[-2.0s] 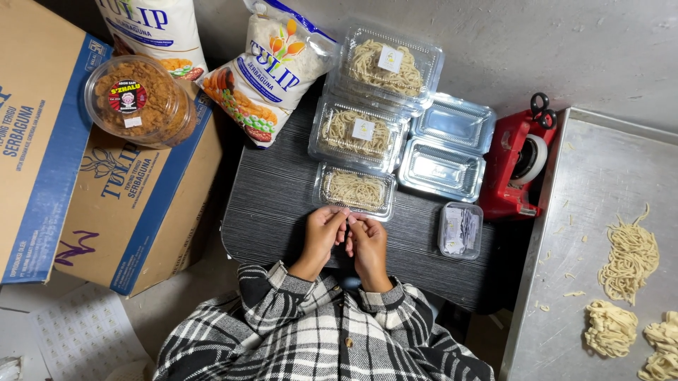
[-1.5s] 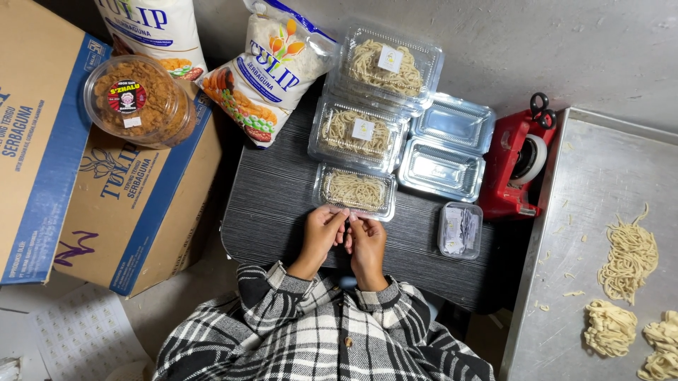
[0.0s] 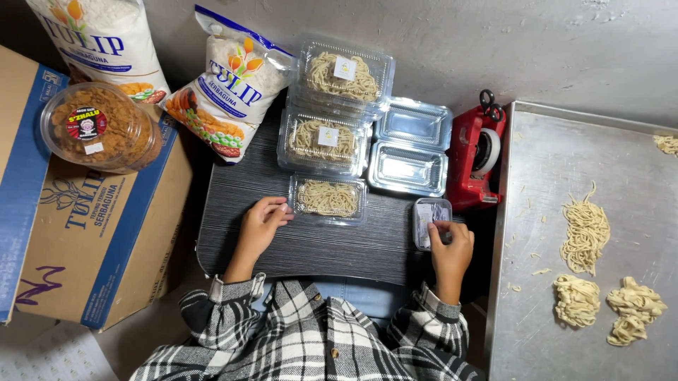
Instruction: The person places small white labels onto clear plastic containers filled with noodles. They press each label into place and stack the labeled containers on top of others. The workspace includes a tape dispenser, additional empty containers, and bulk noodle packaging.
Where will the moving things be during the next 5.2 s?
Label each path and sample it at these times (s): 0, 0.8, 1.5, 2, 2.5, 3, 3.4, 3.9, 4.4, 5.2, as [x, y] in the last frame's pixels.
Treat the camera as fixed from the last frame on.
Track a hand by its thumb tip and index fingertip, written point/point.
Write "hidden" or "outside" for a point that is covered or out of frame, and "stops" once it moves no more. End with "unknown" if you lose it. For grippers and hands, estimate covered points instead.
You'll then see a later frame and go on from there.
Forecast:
small white label: [434, 222] [435, 221] [333, 202] stops
left hand: [285, 206]/[285, 201] [292, 206]/[290, 192] stops
right hand: [430, 226]/[436, 225] [437, 221]/[448, 214] [338, 206]/[337, 203] [331, 214]/[330, 205] [338, 210]/[337, 203] [488, 208]/[497, 201] [499, 198]/[495, 196] [489, 196]/[493, 197] [499, 190]/[501, 193] [501, 206]/[524, 196]

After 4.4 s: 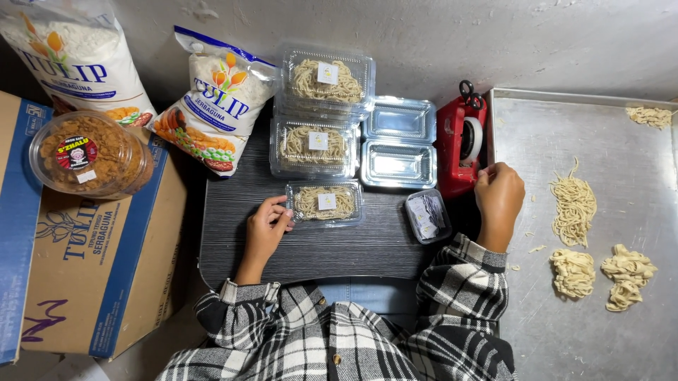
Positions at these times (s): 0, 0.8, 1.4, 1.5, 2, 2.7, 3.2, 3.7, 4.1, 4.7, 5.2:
clear plastic container of noodles: [324, 203] [325, 203] [324, 205] [323, 205] [320, 204] [319, 205] [318, 205] [317, 206] [318, 210] stops
small white label: [327, 201] [327, 201] [327, 201] [327, 201] [327, 201] [327, 201] [327, 201] [327, 201] [327, 201] [319, 218] [320, 217]
strip of clear tape: hidden [480, 177] [478, 189] [477, 190] [472, 192] [468, 192] [468, 192] [458, 201] [372, 212] [332, 214] [331, 215]
left hand: [288, 212]/[285, 198] [288, 213]/[285, 199] [288, 214]/[284, 200] [287, 214]/[284, 200] [283, 214]/[280, 201] [282, 214]/[278, 201] [282, 214]/[278, 201] [282, 216]/[278, 202] [281, 221]/[274, 206] [321, 236]/[323, 223] [323, 236]/[323, 223]
right hand: [482, 175]/[485, 177] [485, 190]/[506, 178] [479, 201]/[488, 199] [461, 209]/[467, 208] [476, 198]/[471, 194] [469, 196]/[468, 195] [469, 193]/[467, 194] [463, 203]/[460, 203] [367, 212]/[366, 212] [335, 216]/[341, 219] [336, 216]/[341, 218]

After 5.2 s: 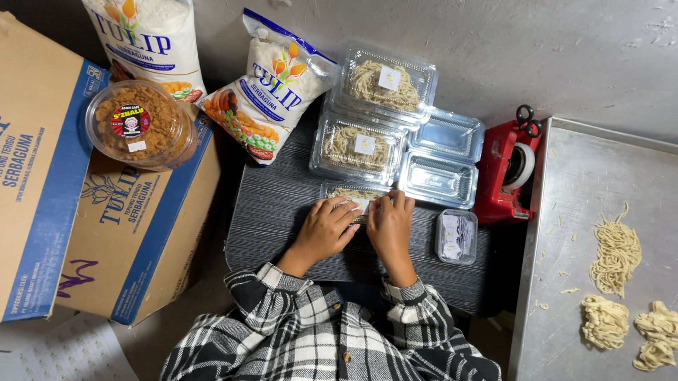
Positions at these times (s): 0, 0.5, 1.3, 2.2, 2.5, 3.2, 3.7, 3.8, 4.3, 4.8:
left hand: [358, 226]/[359, 213] [358, 226]/[360, 213] [358, 226]/[360, 214] [357, 227]/[360, 215] [358, 227]/[360, 215] [349, 214]/[352, 207] [348, 210]/[354, 205] stops
right hand: [372, 209]/[377, 211] [375, 208]/[378, 212] [372, 212]/[376, 215] [372, 211]/[379, 214] [372, 211]/[389, 211] [525, 222]/[531, 214] [529, 207]/[529, 209] [528, 207]/[526, 209] [530, 207]/[531, 206] [533, 221]/[553, 215]

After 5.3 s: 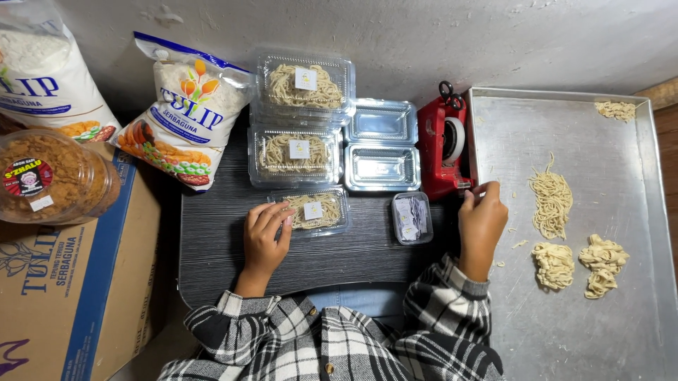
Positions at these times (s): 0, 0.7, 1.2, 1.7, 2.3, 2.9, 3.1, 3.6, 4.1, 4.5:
strip of clear tape: [466, 187] [455, 189] [453, 189] [452, 190] [326, 228] [314, 218] [309, 218] [306, 221] stops
left hand: [288, 217]/[295, 213] [283, 213]/[289, 210] [283, 212]/[287, 209] [283, 213]/[287, 209] [320, 232]/[317, 228] [290, 220]/[284, 221] [289, 220]/[283, 224] stops
right hand: [469, 194]/[476, 194] [457, 194]/[455, 192] [454, 191]/[451, 193] [452, 193]/[449, 194] [337, 249]/[328, 235] [337, 227]/[335, 215] [325, 228]/[325, 221] [321, 227]/[322, 225] [306, 234]/[301, 224] [304, 234]/[298, 226]

